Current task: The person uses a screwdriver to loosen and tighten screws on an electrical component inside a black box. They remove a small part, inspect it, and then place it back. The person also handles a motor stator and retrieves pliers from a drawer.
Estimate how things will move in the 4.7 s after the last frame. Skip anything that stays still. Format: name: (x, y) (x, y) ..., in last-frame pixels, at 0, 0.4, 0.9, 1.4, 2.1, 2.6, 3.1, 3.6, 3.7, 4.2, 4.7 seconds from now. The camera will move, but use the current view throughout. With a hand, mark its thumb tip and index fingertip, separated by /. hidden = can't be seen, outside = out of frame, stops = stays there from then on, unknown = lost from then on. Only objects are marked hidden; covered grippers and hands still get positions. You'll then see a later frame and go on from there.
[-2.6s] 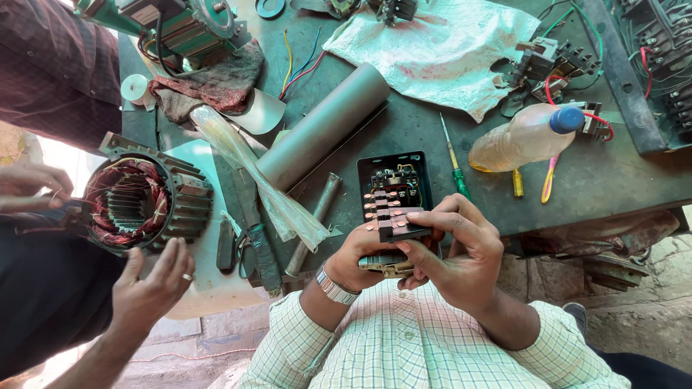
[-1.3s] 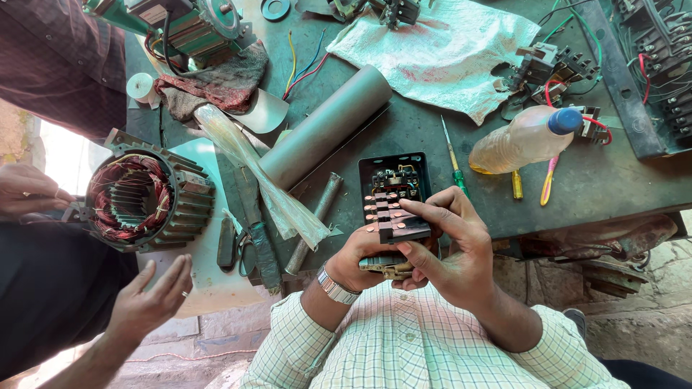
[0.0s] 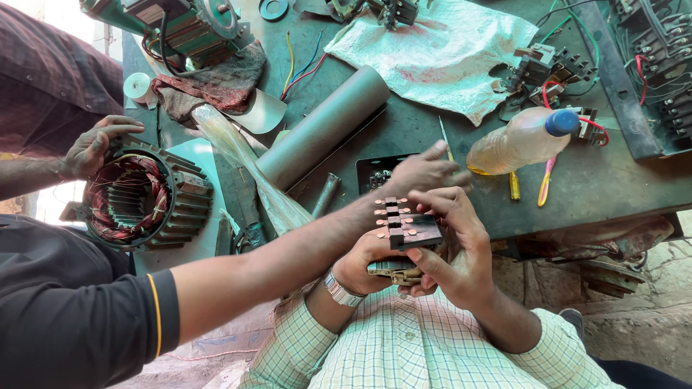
black contact block with copper terminals: (405, 238) (412, 244) (381, 242) (369, 242) (390, 240) (405, 287) (347, 280) (326, 267) (317, 264) (306, 213) (297, 224)
beige and red patterned rag: (605, 237) (605, 237) (605, 237) (583, 247) (568, 254) (501, 359) (460, 351) (439, 332) (431, 325) (409, 257) (396, 258)
metal tool drawer: (590, 244) (590, 244) (590, 244) (590, 244) (590, 244) (590, 244) (590, 244) (587, 237) (592, 250) (631, 290) (656, 304)
left hand: (419, 275)/(431, 250) (420, 281)/(435, 258) (374, 248)/(385, 245) (371, 248)/(377, 242) (378, 247)/(386, 236) (411, 305)/(424, 289) (375, 300)/(386, 277) (342, 274)/(352, 245) (336, 264)/(344, 236) (316, 242)/(333, 214) (323, 226)/(325, 212)
right hand: (408, 252)/(413, 197) (416, 264)/(426, 197) (490, 232)/(487, 222) (490, 267)/(499, 269) (543, 246)/(552, 239) (466, 304)/(482, 275) (526, 276)/(538, 250) (504, 256)/(511, 257) (506, 273)/(516, 272) (540, 354)/(546, 351) (588, 253)/(598, 258)

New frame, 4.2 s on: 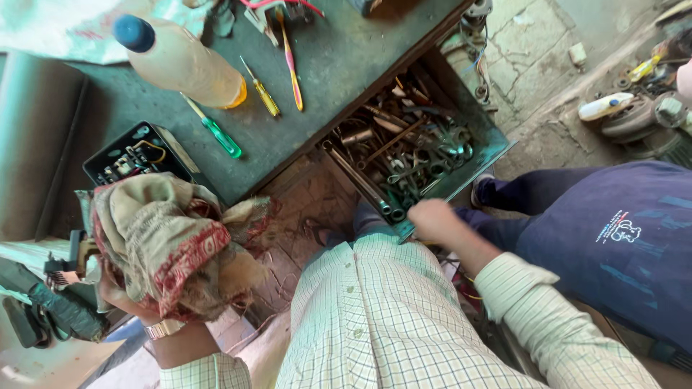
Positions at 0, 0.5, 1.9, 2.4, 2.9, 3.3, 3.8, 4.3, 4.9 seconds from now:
black contact block with copper terminals: (71, 263) (95, 272) (114, 274) (152, 236) (177, 204) (169, 195) (146, 204) (160, 199) (166, 221)
beige and red patterned rag: (173, 246) (193, 247) (196, 261) (207, 246) (219, 194) (219, 180) (181, 200) (209, 206) (225, 195)
blue-handled needle-nose pliers: hidden hidden (351, 117) (178, 216) outside outside outside hidden hidden
left hand: (104, 282)/(119, 241) (132, 255)/(130, 240) (153, 261)/(152, 245) (161, 246)/(161, 226) (29, 370)/(46, 341) outside/(3, 382) outside (157, 222)/(144, 208) (191, 206)/(179, 191)
right hand: (419, 231)/(423, 225) (415, 124)/(425, 123) (358, 132)/(351, 140) (209, 214)/(202, 225) (13, 351)/(32, 348) (4, 370)/(37, 361) outside/(13, 374) (199, 225)/(188, 217) outside

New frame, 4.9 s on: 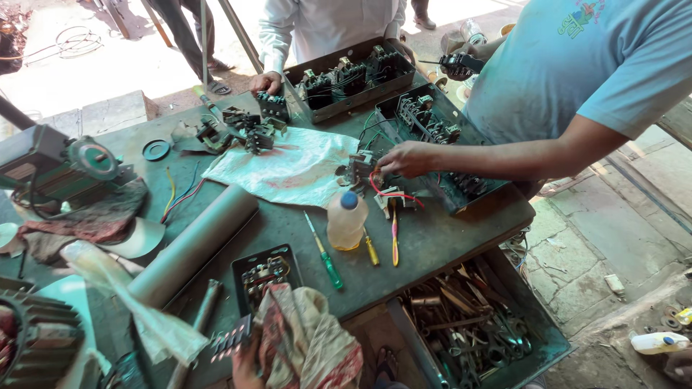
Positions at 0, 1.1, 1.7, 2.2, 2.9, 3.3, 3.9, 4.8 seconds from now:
black contact block with copper terminals: (231, 339) (251, 348) (248, 353) outside (315, 364) (294, 336) (306, 299) (316, 333)
beige and red patterned rag: (305, 340) (312, 337) (307, 351) (336, 387) (463, 356) (511, 388) outside outside
metal tool drawer: (476, 324) (425, 308) (439, 300) (448, 306) stops
left hand: (257, 333)/(255, 316) (257, 354)/(263, 339) (267, 374)/(264, 359) outside/(280, 376) (315, 367)/(321, 351) (301, 333)/(300, 313) (335, 306)/(336, 287) (333, 310)/(335, 296)
right hand: (401, 165)/(396, 164) (373, 161)/(363, 164) (405, 216)/(407, 210) outside/(364, 368) (485, 382)/(480, 343) outside/(534, 380) outside outside

